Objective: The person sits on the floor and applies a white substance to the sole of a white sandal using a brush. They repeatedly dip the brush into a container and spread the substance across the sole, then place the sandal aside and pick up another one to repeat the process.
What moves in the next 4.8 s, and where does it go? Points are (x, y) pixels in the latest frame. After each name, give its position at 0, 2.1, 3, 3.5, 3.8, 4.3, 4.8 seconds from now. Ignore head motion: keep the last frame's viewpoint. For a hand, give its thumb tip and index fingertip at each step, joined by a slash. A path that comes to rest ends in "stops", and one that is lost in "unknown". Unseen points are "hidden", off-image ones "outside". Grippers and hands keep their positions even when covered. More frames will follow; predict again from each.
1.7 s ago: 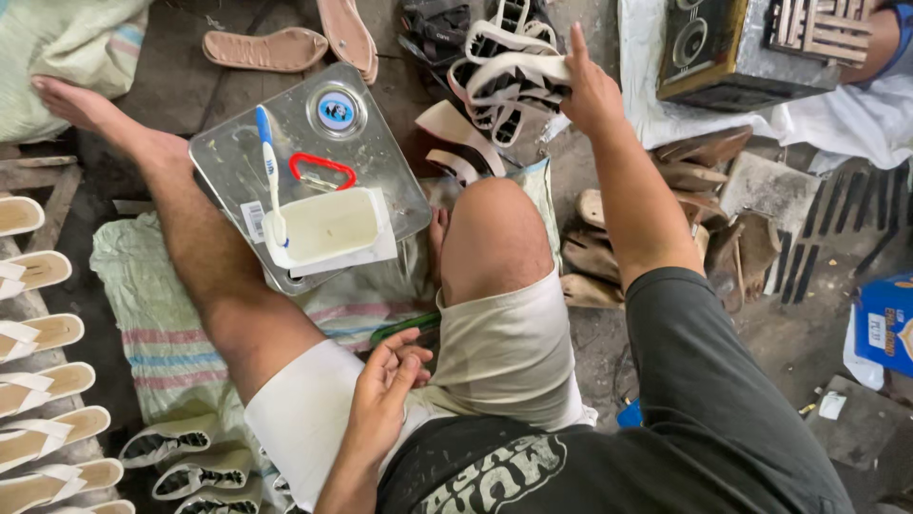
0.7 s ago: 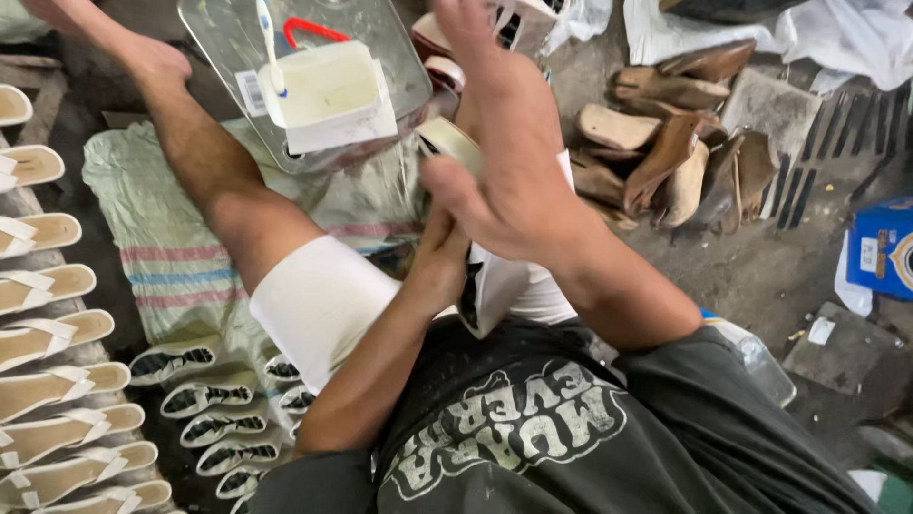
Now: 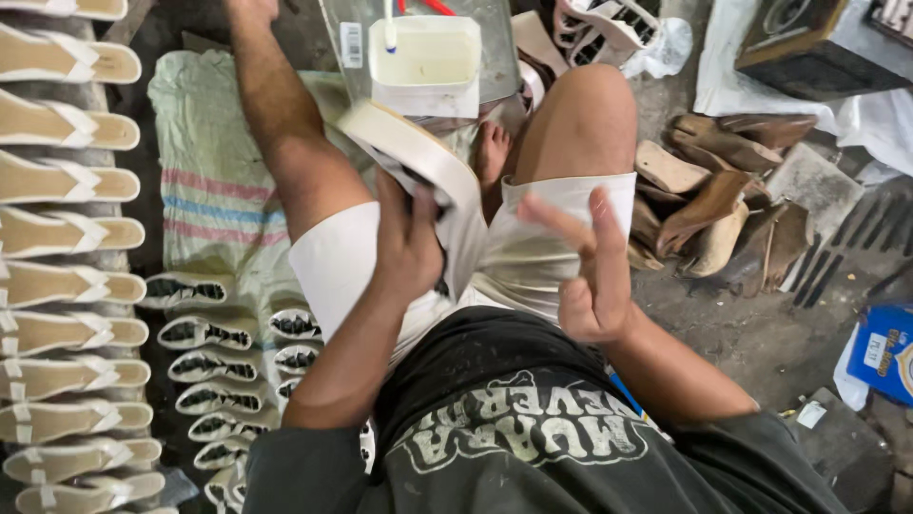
white wedge sandal: (425, 186) (515, 212) (424, 271) (462, 290) stops
left hand: (427, 193)/(401, 150) (472, 247)/(501, 225) (381, 259)/(411, 221) (414, 280)/(436, 226) (421, 286)/(439, 226) stops
right hand: (559, 293)/(589, 189) (626, 73)/(635, 61) (445, 57)/(449, 55) (520, 229)/(457, 182) (511, 256)/(453, 201) (505, 283)/(458, 225) (504, 294)/(466, 230)

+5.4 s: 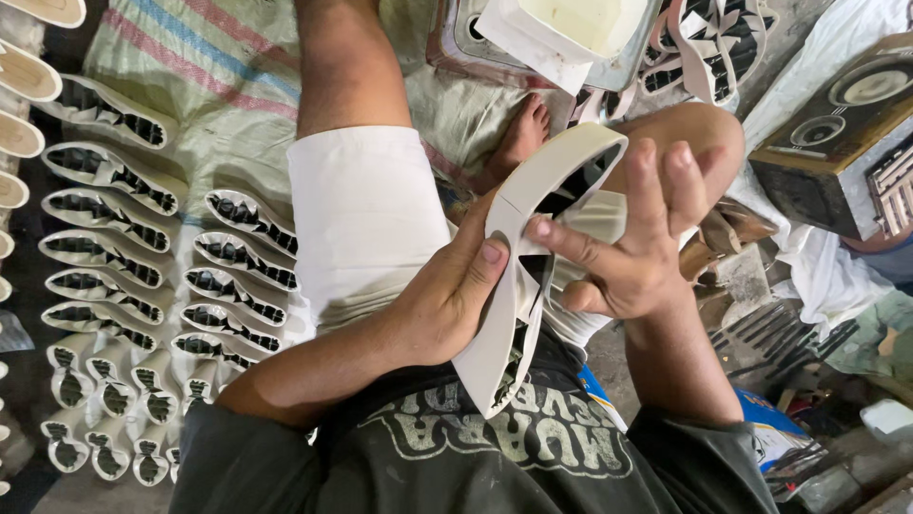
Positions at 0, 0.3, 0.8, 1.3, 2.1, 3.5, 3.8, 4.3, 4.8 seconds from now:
white wedge sandal: (525, 264) (528, 266) (520, 257) (515, 266) (467, 170) (498, 175) (487, 181) (459, 164) (440, 136)
left hand: (498, 242)/(516, 178) (503, 242)/(522, 178) (482, 233)/(505, 167) (473, 233)/(503, 192) (425, 190)/(433, 130) (467, 222)/(457, 148) (464, 215)/(453, 145) (424, 179)/(435, 161) (390, 169)/(423, 118)
right hand: (566, 315)/(531, 226) (572, 314)/(536, 222) (583, 316)/(530, 226) (562, 250)/(540, 137) (610, 131)/(564, 123) (587, 323)/(513, 244) (590, 358)/(515, 280) (643, 149)/(586, 126) (633, 92)/(622, 110)

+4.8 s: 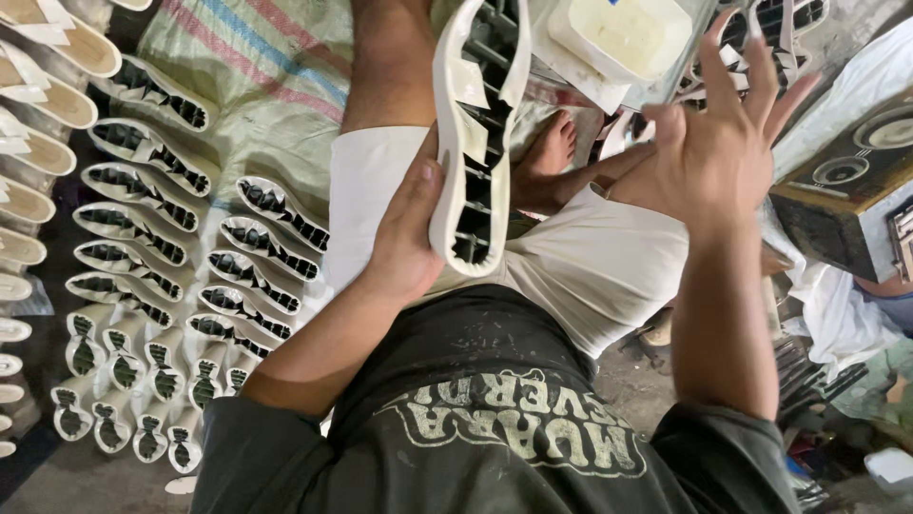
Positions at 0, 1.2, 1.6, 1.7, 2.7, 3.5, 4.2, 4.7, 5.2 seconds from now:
white wedge sandal: (478, 131) (517, 165) (515, 168) (511, 162) (457, 127) (515, 204) (531, 242) (533, 238) (536, 220)
left hand: (427, 159)/(461, 112) (477, 191)/(479, 129) (475, 187)/(482, 131) (474, 183)/(482, 129) (390, 112)/(395, 44) (470, 235)/(497, 135) (474, 204)/(525, 151) (476, 183)/(529, 148) (470, 152)/(528, 131)
right hand: (672, 107)/(656, 124) (556, 353)/(517, 261) (553, 360)/(508, 270) (555, 371)/(505, 292) (661, 93)/(660, 82) (572, 305)/(552, 174) (585, 285)/(547, 179) (575, 311)/(529, 221) (589, 330)/(532, 239)

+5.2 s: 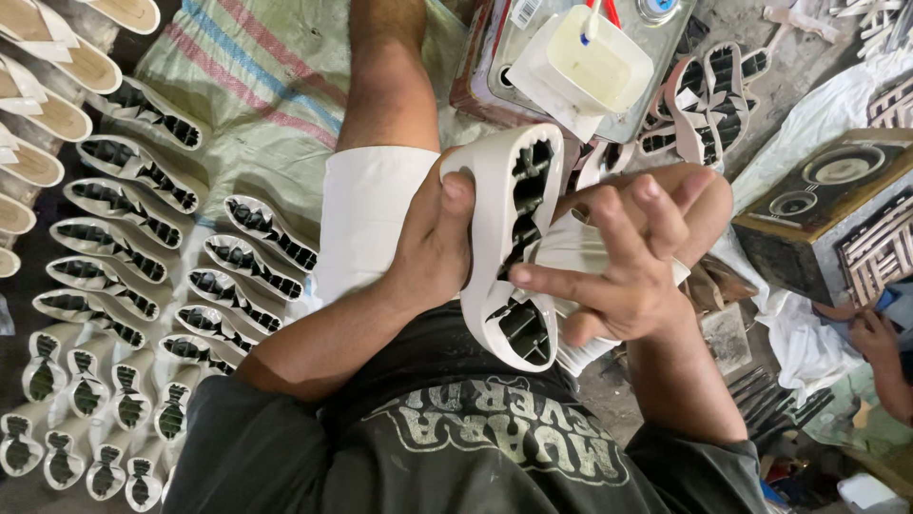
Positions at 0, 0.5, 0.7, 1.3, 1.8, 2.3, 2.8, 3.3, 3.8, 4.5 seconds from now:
white wedge sandal: (514, 243) (465, 204) (476, 220) (516, 231) (513, 222) (510, 214) (503, 206) (503, 207) (513, 247) (502, 188)
left hand: (454, 181)/(504, 166) (435, 176)/(486, 183) (444, 196)/(476, 166) (483, 228)/(476, 163) (481, 226)/(463, 157) (484, 226)/(457, 158) (479, 223)/(450, 154) (479, 224)/(450, 158) (471, 219)/(487, 194) (444, 203)/(462, 144)
right hand: (566, 342)/(511, 260) (618, 73)/(608, 77) (622, 140)/(619, 154) (555, 284)/(517, 220) (558, 310)/(522, 236) (544, 301)/(518, 235) (516, 325)/(500, 262) (518, 344)/(500, 276) (649, 143)/(603, 100) (630, 187)/(570, 167)

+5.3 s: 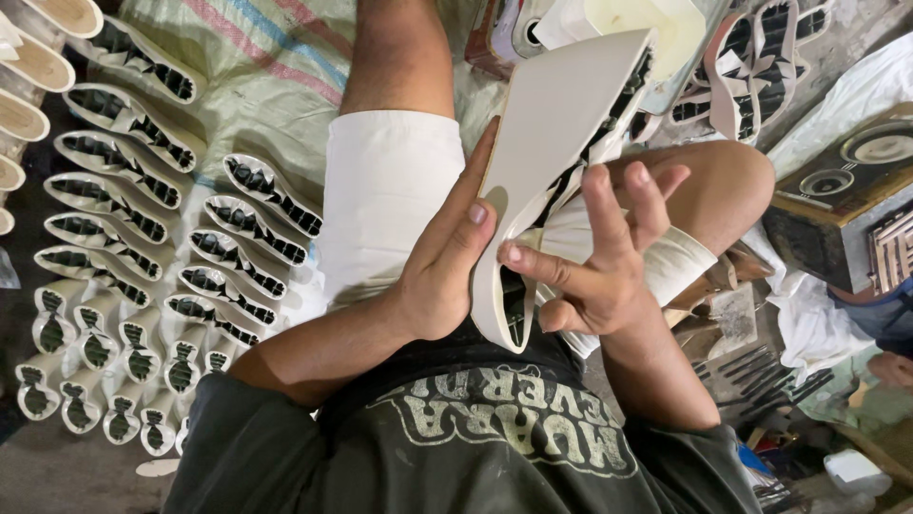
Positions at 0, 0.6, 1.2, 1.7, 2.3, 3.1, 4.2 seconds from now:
white wedge sandal: (549, 171) (545, 167) (492, 148) (458, 104) (529, 118) (584, 133) (560, 137)
left hand: (480, 203)/(496, 125) (479, 199)/(489, 128) (414, 157)/(457, 126) (368, 115)/(449, 109) (421, 127)/(477, 75) (461, 160)/(512, 106) (443, 137)/(510, 106)
right hand: (550, 322)/(506, 236) (539, 357)/(496, 271) (667, 137)/(627, 119) (670, 65)/(668, 82) (634, 271)/(558, 189) (548, 314)/(505, 200) (556, 367)/(491, 293)

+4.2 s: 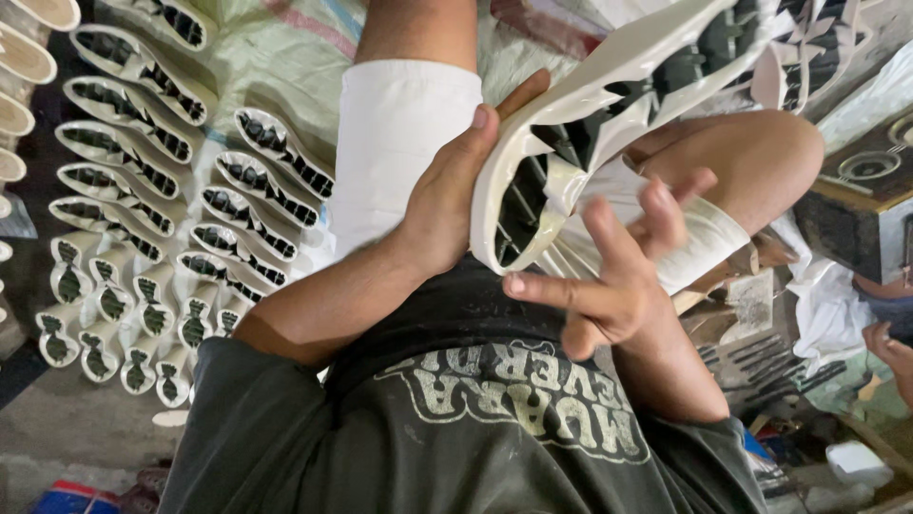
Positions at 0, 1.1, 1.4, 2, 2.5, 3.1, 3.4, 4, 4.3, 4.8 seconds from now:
white wedge sandal: (606, 117) (579, 131) (537, 118) (600, 117) (363, 67) outside outside outside stops
left hand: (478, 109)/(550, 81) (459, 152)/(512, 79) (431, 85)/(526, 104) (445, 79)/(566, 129) (347, 107)/(369, 94) outside outside outside outside outside
right hand: (575, 360)/(512, 279) (654, 191)/(690, 46) (694, 205)/(911, 81) (689, 193)/(850, 46) (541, 196)/(669, 95) (599, 138)/(674, 80) (586, 126)/(651, 73) (801, 226)/(879, 237) (753, 181)/(823, 197) (767, 173)/(857, 183)

